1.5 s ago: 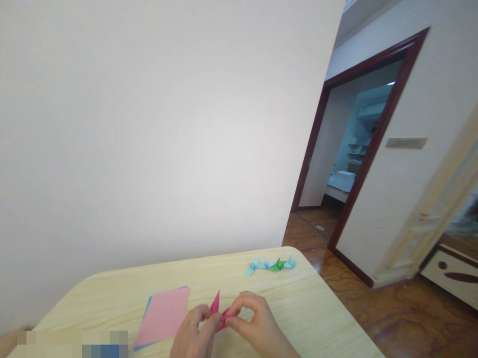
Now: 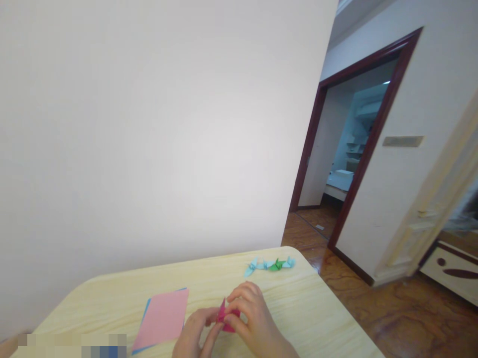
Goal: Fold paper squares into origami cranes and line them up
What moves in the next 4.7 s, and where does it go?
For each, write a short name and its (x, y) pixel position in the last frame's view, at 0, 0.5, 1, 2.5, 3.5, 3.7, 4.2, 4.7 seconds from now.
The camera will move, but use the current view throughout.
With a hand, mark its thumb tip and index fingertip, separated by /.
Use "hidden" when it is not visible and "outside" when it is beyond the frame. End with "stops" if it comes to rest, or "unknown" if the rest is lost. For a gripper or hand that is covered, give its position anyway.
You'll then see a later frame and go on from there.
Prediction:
magenta origami paper: (226, 316) (227, 321) (227, 325) (221, 316) (237, 335) (228, 327) (226, 324) (226, 334)
left hand: (221, 325)/(220, 314) (220, 324)/(222, 325) (222, 324)/(222, 328) (219, 319)/(221, 314) (226, 326)/(227, 320) (221, 317)/(226, 316) (222, 317)/(226, 319) (224, 326)/(227, 323)
right hand: (225, 318)/(225, 316) (222, 324)/(225, 322) (230, 313)/(232, 316) (220, 324)/(214, 335) (244, 323)/(237, 318) (237, 313)/(231, 309) (232, 315)/(227, 308) (227, 318)/(226, 317)

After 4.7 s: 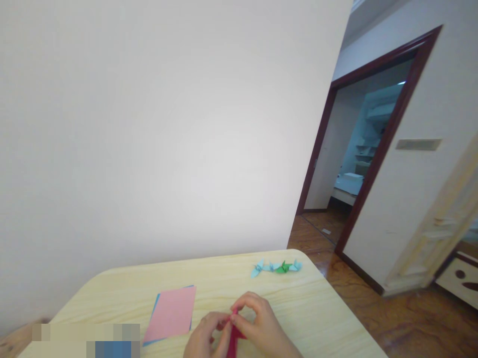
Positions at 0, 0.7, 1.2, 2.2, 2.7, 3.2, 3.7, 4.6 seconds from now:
magenta origami paper: (234, 332) (236, 338) (238, 335) (235, 331) (236, 332) (225, 322) (229, 317) (232, 310)
left hand: (231, 324)/(234, 322) (231, 323)/(234, 327) (234, 324)/(236, 331) (229, 320)/(228, 320) (231, 324)/(231, 325) (221, 310)/(222, 315) (223, 314)/(218, 310) (229, 318)/(228, 314)
right hand: (235, 317)/(233, 316) (237, 315)/(235, 315) (238, 304)/(233, 311) (236, 321)/(235, 315) (240, 317)/(235, 318) (250, 295)/(249, 299) (229, 325)/(230, 315) (235, 308)/(242, 307)

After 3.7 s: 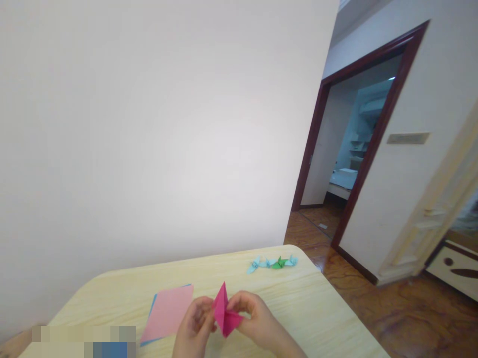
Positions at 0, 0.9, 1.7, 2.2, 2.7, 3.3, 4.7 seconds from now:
magenta origami paper: (225, 313) (228, 307) (223, 310) (220, 323) (221, 334) (227, 314) (224, 308)
left hand: (219, 311)/(214, 307) (225, 314)/(224, 311) (223, 311)/(223, 303) (219, 310)/(219, 310) (222, 311)/(221, 316) (227, 316)/(226, 325) (220, 308)/(223, 307)
right hand: (225, 321)/(226, 312) (231, 304)/(238, 303) (226, 310)/(228, 305) (224, 316)/(221, 315) (223, 321)/(221, 327) (226, 314)/(228, 318) (231, 309)/(230, 313)

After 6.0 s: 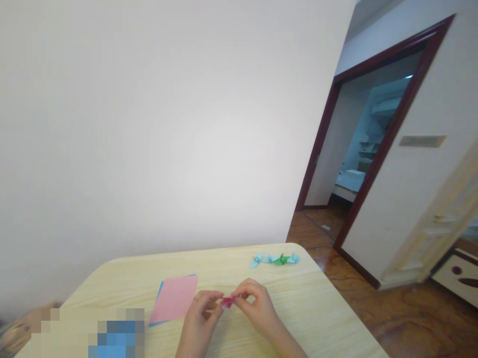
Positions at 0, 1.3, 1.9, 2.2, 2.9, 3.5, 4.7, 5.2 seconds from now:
magenta origami paper: (228, 301) (228, 299) (227, 302) (228, 304) (228, 306) (228, 328) (224, 331) (221, 328)
left hand: (226, 302)/(224, 299) (228, 304)/(226, 297) (227, 300)/(226, 301) (226, 301)/(225, 289) (228, 300)/(227, 303) (218, 310)/(222, 312) (225, 340)/(227, 328) (219, 333)/(222, 336)
right hand: (233, 297)/(232, 298) (235, 296)/(231, 299) (230, 297)/(232, 299) (230, 297)/(235, 296) (229, 299)/(236, 289) (232, 327)/(233, 309) (235, 344)/(233, 336) (227, 338)/(226, 334)

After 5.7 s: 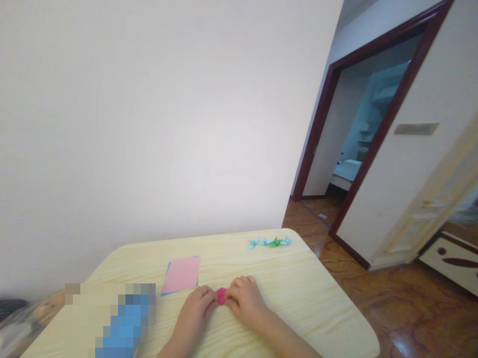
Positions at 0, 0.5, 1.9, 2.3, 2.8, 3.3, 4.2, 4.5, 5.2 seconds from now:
magenta origami paper: (222, 295) (221, 295) (223, 293) (226, 295) (231, 299) (227, 294) stops
left hand: (218, 301)/(221, 306) (218, 297)/(218, 302) (218, 295)/(213, 289) (221, 296)/(226, 299) (227, 306)/(235, 298) (224, 297)/(230, 297) (215, 303)/(228, 291) (224, 299)/(227, 288) (223, 295)/(225, 292)
right hand: (226, 302)/(225, 302) (227, 294)/(228, 299) (229, 293)/(230, 287) (234, 303)/(231, 304) (240, 295)/(232, 295) (232, 296)/(230, 294) stops

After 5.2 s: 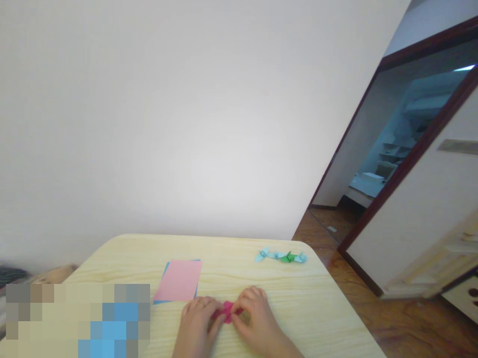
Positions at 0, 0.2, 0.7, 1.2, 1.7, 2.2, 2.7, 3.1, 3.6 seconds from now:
right hand: (235, 315)/(233, 316) (234, 310)/(233, 317) (234, 307)/(235, 313) (230, 307)/(233, 312) (232, 306)/(232, 312) (233, 309)/(233, 312) (237, 310)/(238, 311) (236, 308)/(237, 310) (239, 309)/(237, 304)

